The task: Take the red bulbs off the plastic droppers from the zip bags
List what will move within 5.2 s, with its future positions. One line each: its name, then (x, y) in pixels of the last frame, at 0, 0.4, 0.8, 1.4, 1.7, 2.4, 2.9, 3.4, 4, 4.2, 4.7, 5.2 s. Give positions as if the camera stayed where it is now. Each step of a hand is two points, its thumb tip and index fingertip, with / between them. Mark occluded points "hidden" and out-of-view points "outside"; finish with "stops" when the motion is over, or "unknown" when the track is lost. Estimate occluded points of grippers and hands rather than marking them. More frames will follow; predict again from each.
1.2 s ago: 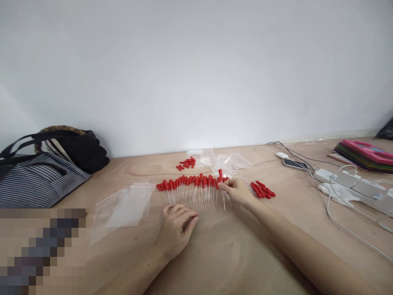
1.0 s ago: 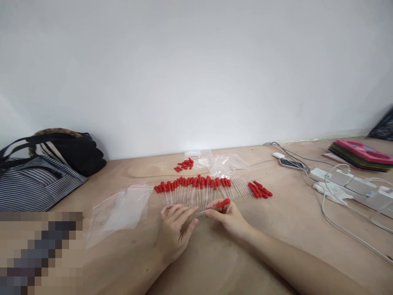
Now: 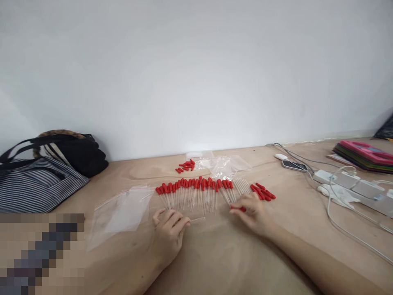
clear dropper tube: (194, 220) (202, 221) (199, 212) (223, 183) (239, 189) (237, 191) (237, 191) hidden hidden hidden hidden hidden
red rubber bulb: (238, 209) (259, 181) (252, 179) hidden hidden (252, 174) (261, 187) stops
clear dropper tube: (235, 197) (235, 197) (235, 197) (235, 197) (235, 197) (235, 197) (235, 197) (233, 197) (231, 197) (208, 208) (199, 220) (199, 231)
red rubber bulb: (230, 184) (230, 184) (230, 184) (230, 184) (230, 184) (230, 184) (230, 184) (230, 184) (228, 184) (208, 188) (216, 216) (211, 230)
left hand: (188, 221)/(193, 226) (189, 220)/(199, 222) (189, 215)/(194, 213) (193, 221)/(193, 209) (192, 221)/(195, 221) (193, 221)/(197, 225) (193, 221)/(196, 225) (193, 221)/(197, 225) (194, 221)/(198, 224) (199, 221)/(203, 217) (192, 220)/(198, 219) (194, 228)/(196, 234)
right hand: (231, 210)/(230, 211) (252, 178)/(255, 181) (208, 212)/(206, 209) (221, 185)/(227, 190) (236, 184)/(245, 188) (252, 179)/(249, 177) (257, 184)/(265, 189) (234, 195)/(241, 201) (224, 194)/(233, 202) (206, 210)/(212, 219) (209, 219)/(209, 218) (209, 234)/(212, 238)

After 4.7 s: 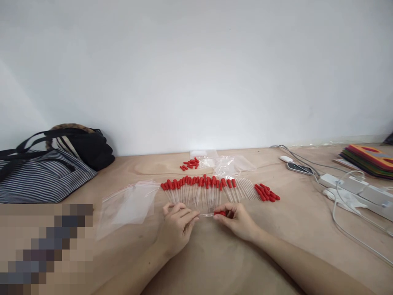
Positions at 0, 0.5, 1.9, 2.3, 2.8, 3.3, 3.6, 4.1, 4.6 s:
clear dropper tube: (204, 216) (204, 227) (199, 218) (187, 221) (187, 225) (189, 227) (190, 224) (196, 216) (204, 212)
red rubber bulb: (220, 213) (215, 226) hidden hidden hidden (191, 162) (224, 162) (272, 185) (264, 170)
left hand: (197, 216)/(202, 215) (198, 223)/(200, 229) (189, 216)/(198, 218) (177, 219)/(185, 221) (176, 221)/(185, 221) (176, 222)/(185, 223) (179, 221)/(187, 222) (188, 217)/(195, 217) (203, 215)/(203, 215)
right hand: (213, 216)/(213, 215) (213, 229)/(215, 234) (238, 179)/(238, 178) (202, 171)/(203, 170) (192, 165)/(192, 166) (189, 166)/(192, 170) (226, 167)/(228, 170) (264, 187)/(269, 192) (210, 216)/(209, 214)

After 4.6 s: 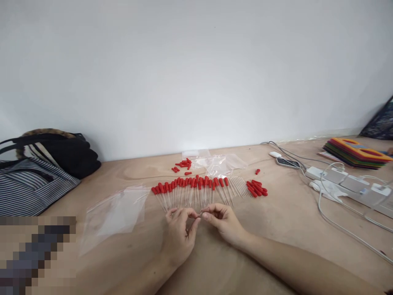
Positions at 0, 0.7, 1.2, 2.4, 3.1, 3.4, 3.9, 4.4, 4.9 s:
clear dropper tube: (198, 215) (235, 186) (233, 189) hidden hidden hidden hidden hidden hidden
red rubber bulb: (257, 171) (257, 171) (250, 168) (246, 179) stops
clear dropper tube: (230, 195) (230, 195) (230, 195) (229, 194) (230, 205) (229, 208) (207, 221) (195, 226) (197, 233)
red rubber bulb: (226, 181) (226, 181) (226, 181) (223, 182) (220, 188) (219, 188) (198, 198) (206, 225) (207, 232)
small red cap: (188, 174) (188, 174) (188, 174) (188, 174) (188, 173) (178, 166) hidden hidden hidden
left hand: (195, 219)/(196, 219) (197, 222)/(199, 219) (197, 223)/(200, 226) (196, 222)/(199, 226) (189, 173)/(186, 172) (181, 167)/(180, 166) (205, 217)/(207, 226) (192, 224)/(195, 228) (192, 230)/(193, 238)
right hand: (202, 219)/(202, 216) (236, 181)/(239, 183) (248, 170)/(251, 170) (226, 193)/(231, 195) (226, 205)/(236, 211) (226, 205)/(237, 212) (202, 223)/(213, 230) (208, 227)/(203, 220) (210, 230)/(209, 232)

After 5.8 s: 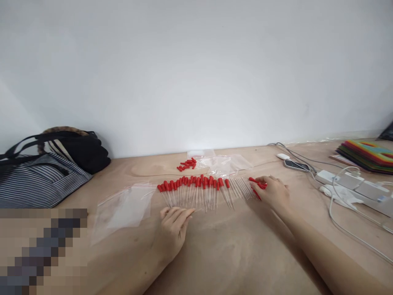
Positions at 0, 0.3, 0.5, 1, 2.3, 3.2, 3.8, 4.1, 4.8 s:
clear dropper tube: (195, 211) (205, 212) (206, 211) (237, 186) hidden hidden hidden hidden hidden
clear dropper tube: (231, 197) (231, 197) (231, 197) (231, 197) (223, 200) (206, 234) (194, 213) (195, 209) (228, 177)
red rubber bulb: (227, 184) (227, 184) (227, 184) (227, 184) (220, 183) (224, 232) (257, 182) (253, 187) hidden
left hand: (188, 216)/(195, 212) (206, 213)/(199, 209) (209, 217)/(201, 213) (190, 224)/(188, 222) (192, 226)/(194, 226) (192, 233)/(196, 242) (185, 220)/(189, 220) (187, 218)/(190, 218) (194, 225)/(197, 225)
right hand: (252, 183)/(253, 184) (212, 209)/(211, 211) (208, 205)/(210, 213) (238, 180)/(245, 182) (220, 192)/(224, 196) (214, 239)/(215, 241) (253, 180)/(251, 181) (247, 185)/(244, 186) (225, 173)/(230, 181)

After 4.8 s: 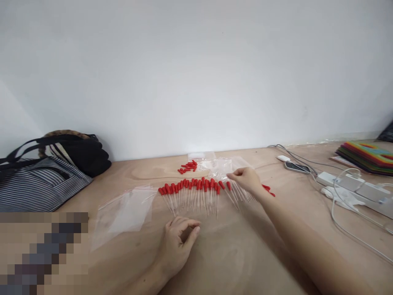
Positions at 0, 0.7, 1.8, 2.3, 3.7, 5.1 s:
clear dropper tube: (230, 179) (236, 192) (233, 192) (233, 192) hidden hidden
clear dropper tube: (235, 199) (235, 199) (199, 221) (204, 232) (195, 215) hidden
red rubber bulb: (229, 186) (229, 186) (211, 211) (220, 229) hidden hidden
left hand: (197, 228)/(199, 228) (195, 229)/(198, 231) (195, 224)/(200, 225) (194, 230)/(197, 237) (194, 224)/(192, 221) (197, 226)/(198, 228)
right hand: (227, 176)/(232, 183) (229, 183)/(236, 188) (207, 218)/(206, 222) (215, 231)/(214, 234) (198, 208)/(199, 217) (227, 199)/(234, 206)

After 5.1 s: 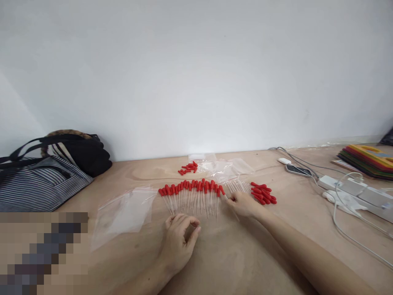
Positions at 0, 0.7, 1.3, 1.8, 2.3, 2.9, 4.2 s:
clear dropper tube: (228, 202) (203, 219) (194, 215) (194, 212) (194, 215) (232, 191) (231, 194)
red rubber bulb: (222, 190) (219, 218) (247, 194) (262, 186) stops
clear dropper with red bulb: hidden (218, 195) (218, 195) (218, 195) (218, 195) (218, 195) (217, 216)
left hand: (197, 228)/(198, 229) (191, 220)/(196, 220) (182, 219)/(186, 221) (185, 218)/(189, 218) (191, 221)/(196, 219) (193, 227)/(197, 228) (195, 228)/(201, 219)
right hand: (228, 201)/(234, 209) (211, 220)/(209, 218) (243, 195)/(241, 190) (253, 182)/(252, 184) (196, 209)/(194, 218) (233, 186)/(238, 189) (211, 220)/(213, 217)

